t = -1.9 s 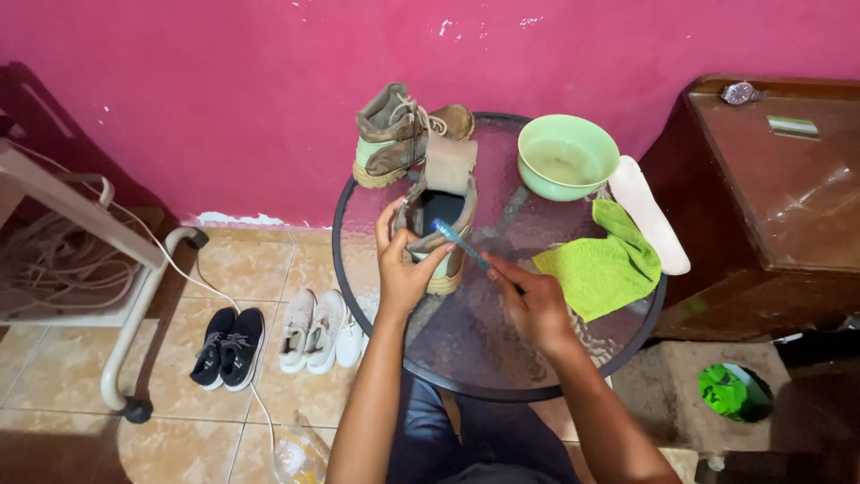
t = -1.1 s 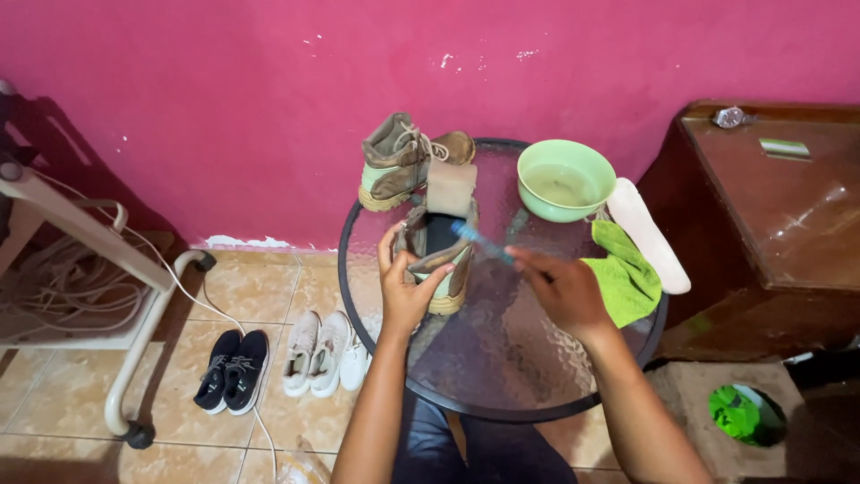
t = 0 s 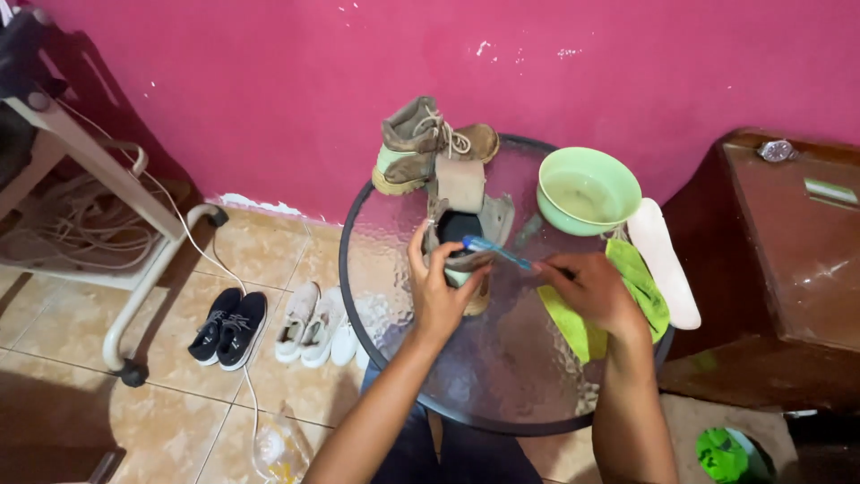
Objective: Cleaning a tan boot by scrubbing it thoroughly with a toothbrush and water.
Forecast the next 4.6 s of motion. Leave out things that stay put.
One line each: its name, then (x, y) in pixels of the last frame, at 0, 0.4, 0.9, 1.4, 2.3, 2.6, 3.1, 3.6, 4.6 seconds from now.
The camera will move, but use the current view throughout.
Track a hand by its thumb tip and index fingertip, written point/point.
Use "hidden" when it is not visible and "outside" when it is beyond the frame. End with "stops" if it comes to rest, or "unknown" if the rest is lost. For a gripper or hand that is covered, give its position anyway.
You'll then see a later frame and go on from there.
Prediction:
unlaced tan boot: (464, 239) (462, 239) (461, 239) (469, 246) (425, 229) (421, 229) (426, 229) stops
blue toothbrush: (513, 258) (519, 270) (507, 264) (521, 272) (509, 265) (518, 252) (521, 246) (531, 237) (538, 233)
left hand: (489, 268)/(458, 248) (484, 268)/(404, 222) (486, 275)/(413, 227) (489, 288)/(429, 229) (475, 264)/(439, 242) (466, 260)/(437, 255) stops
right hand: (540, 269)/(531, 274) (544, 280)/(539, 280) (526, 275)/(523, 275) (544, 280)/(544, 279) (525, 274)/(529, 276) (533, 263)/(533, 277) (538, 257)/(542, 277) (548, 251)/(545, 261) (554, 248)/(554, 262)

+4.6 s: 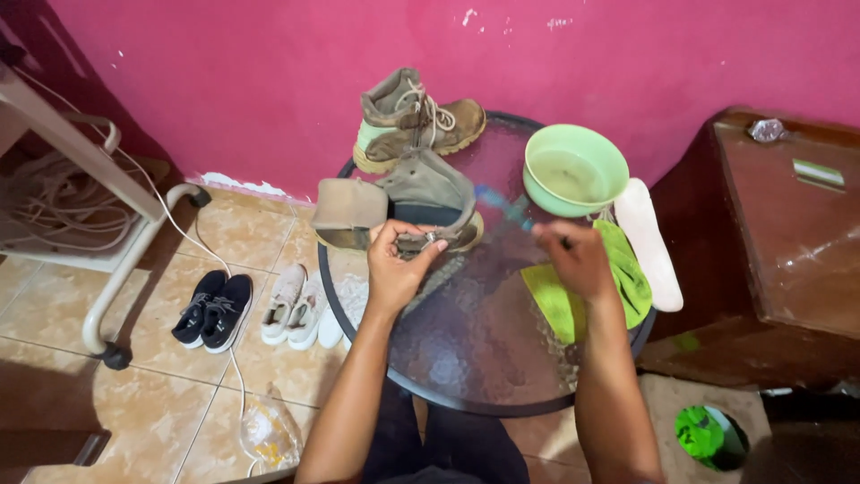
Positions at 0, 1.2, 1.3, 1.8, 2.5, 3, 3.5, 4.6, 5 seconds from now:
blue toothbrush: (520, 218) (478, 229) (483, 225) (474, 239) (488, 246) (477, 248) (499, 226) (514, 228) (487, 249)
left hand: (446, 244)/(420, 238) (419, 235)/(407, 217) (423, 238)/(411, 220) (430, 242)/(419, 234) (431, 242)/(418, 235) (435, 244)/(422, 242) (434, 243)/(422, 235) (426, 237)/(420, 228) (426, 238)/(419, 230)
right hand: (536, 232)/(536, 247) (497, 241)/(500, 252) (503, 241)/(504, 257) (495, 251)/(497, 268) (506, 255)/(504, 270) (501, 261)/(497, 266) (517, 240)/(515, 260) (526, 245)/(524, 258) (504, 255)/(505, 262)

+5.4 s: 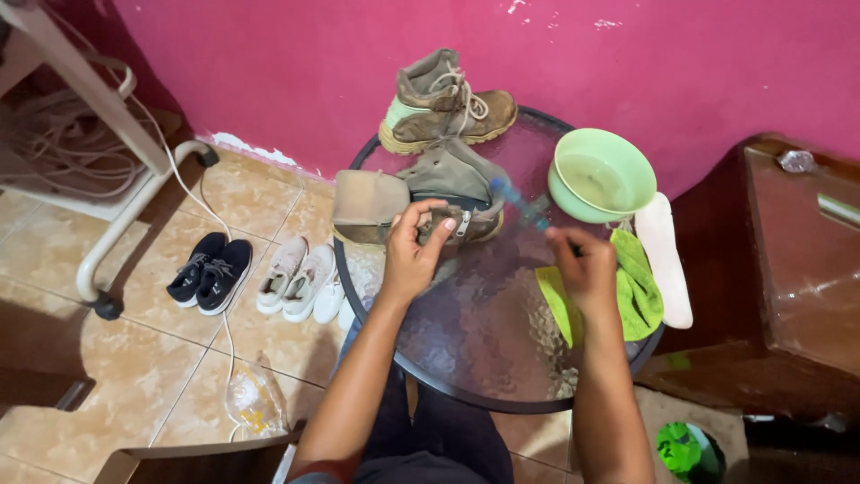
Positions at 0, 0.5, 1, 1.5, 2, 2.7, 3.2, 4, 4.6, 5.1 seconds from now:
blue toothbrush: (533, 216) (543, 225) (541, 229) (540, 230) (517, 233) (490, 237) (507, 251) (524, 233) (530, 214) (500, 240)
left hand: (449, 223)/(442, 205) (467, 240)/(449, 211) (465, 237)/(450, 215) (477, 235)/(458, 200) (466, 200)/(465, 200) (457, 183)/(452, 188) (455, 182)/(448, 188) (444, 173)/(445, 181) (450, 177)/(447, 185) (450, 179)/(448, 185)
right hand: (550, 232)/(545, 242) (556, 237)/(554, 249) (556, 239)/(555, 251) (552, 240)/(553, 253) (534, 243)/(533, 249) (508, 249)/(509, 262) (528, 258)/(531, 270) (538, 245)/(538, 255) (544, 226)/(541, 243) (516, 244)/(518, 255)

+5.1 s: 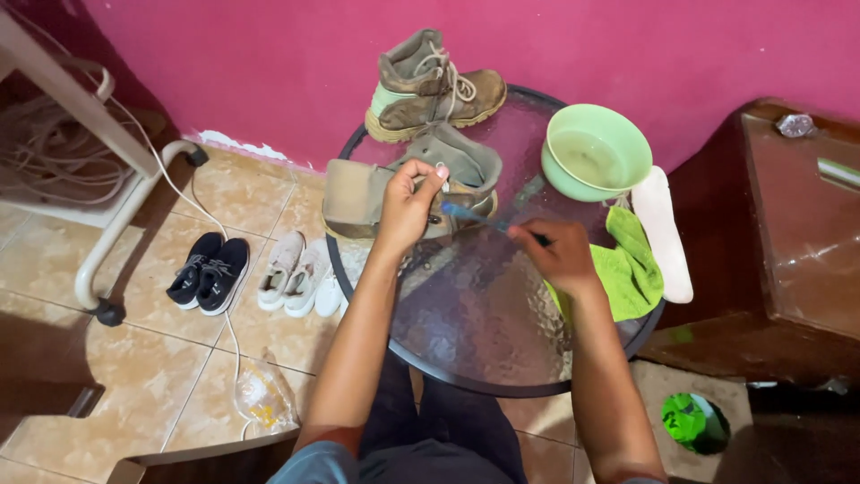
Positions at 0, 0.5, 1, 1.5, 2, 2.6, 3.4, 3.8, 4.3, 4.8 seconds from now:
unlaced tan boot: (418, 190) (418, 188) (418, 191) (416, 188) (418, 189) (421, 189) (420, 193) (420, 193) (425, 193) (381, 215)
blue toothbrush: (494, 226) (535, 195) (493, 221) (508, 209) (507, 209) (517, 211) (578, 177) (565, 178) (566, 180) (551, 183)
left hand: (440, 167)/(438, 173) (435, 165)/(435, 172) (437, 166)/(436, 171) (437, 165)/(437, 171) (440, 168)/(439, 172) (443, 168)/(443, 173) (471, 246)/(404, 223) (475, 183)/(400, 212) (435, 224)/(383, 202) (376, 271)/(339, 216)
right hand: (511, 229)/(514, 240) (551, 210)/(547, 224) (510, 229)/(514, 239) (527, 222)/(530, 235) (522, 218)/(524, 231) (531, 220)/(537, 237) (588, 195)/(582, 218) (577, 201)/(572, 227) (576, 201)/(569, 220) (566, 204)/(559, 221)

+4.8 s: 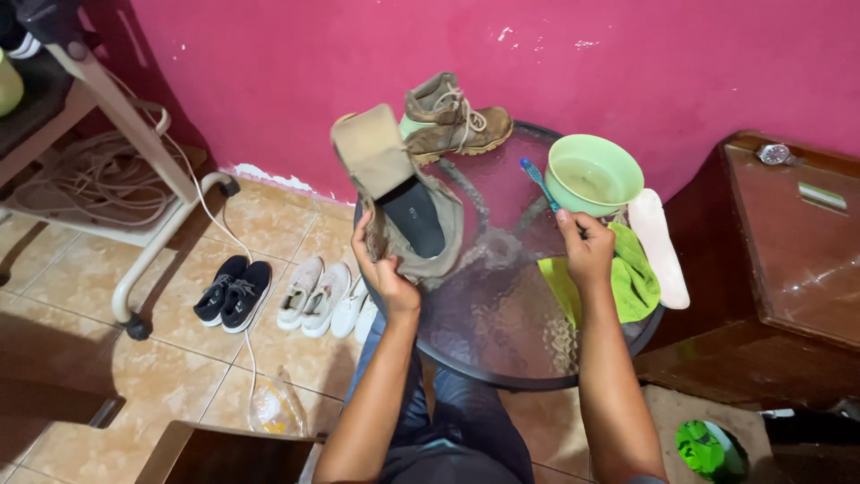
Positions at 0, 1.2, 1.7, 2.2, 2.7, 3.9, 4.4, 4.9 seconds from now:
unlaced tan boot: (403, 206) (398, 216) (408, 201) (454, 215) (474, 209) (455, 223) (454, 212) (457, 216)
blue toothbrush: (548, 194) (442, 288) (495, 286) (512, 282) (506, 287) (525, 263) (523, 261) (511, 269)
left hand: (396, 257)/(367, 210) (430, 293)/(378, 247) (389, 262)/(374, 211) (433, 201)/(456, 183) (474, 229)/(446, 177) (440, 248)/(413, 207) (430, 219)/(416, 202) (425, 224)/(414, 205)
right hand: (561, 211)/(556, 226) (455, 315)/(449, 296) (514, 314)/(509, 294) (527, 310)/(521, 292) (519, 317)/(516, 297) (530, 292)/(532, 274) (529, 291)/(530, 272) (518, 289)/(518, 272)

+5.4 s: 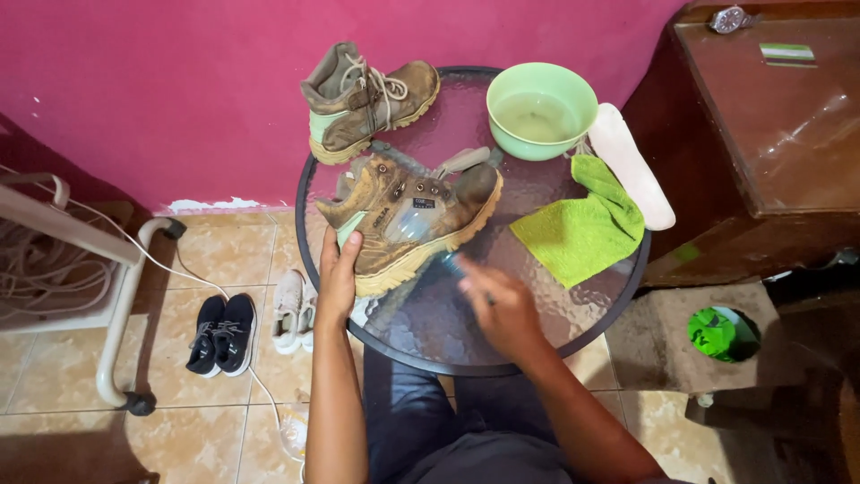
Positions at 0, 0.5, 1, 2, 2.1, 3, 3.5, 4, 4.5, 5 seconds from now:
blue toothbrush: (450, 261) (448, 248) (418, 254) (434, 190) (427, 207) (429, 197) (432, 185) (421, 202) (412, 214) (415, 218)
left hand: (350, 244)/(335, 225) (348, 232)/(347, 212) (349, 232)/(351, 213) (342, 230)/(347, 215) (341, 230)/(349, 215) (343, 228)/(348, 213) (347, 231)/(346, 211) (351, 236)/(345, 211) (349, 235)/(344, 209) (370, 239)/(345, 208)
right hand: (465, 284)/(459, 264) (463, 273)/(455, 251) (436, 280)/(429, 270) (458, 205)/(462, 204) (448, 215)/(455, 218) (448, 213)/(465, 221) (454, 206)/(468, 213) (444, 216)/(453, 220) (436, 226)/(449, 227) (439, 229)/(446, 226)

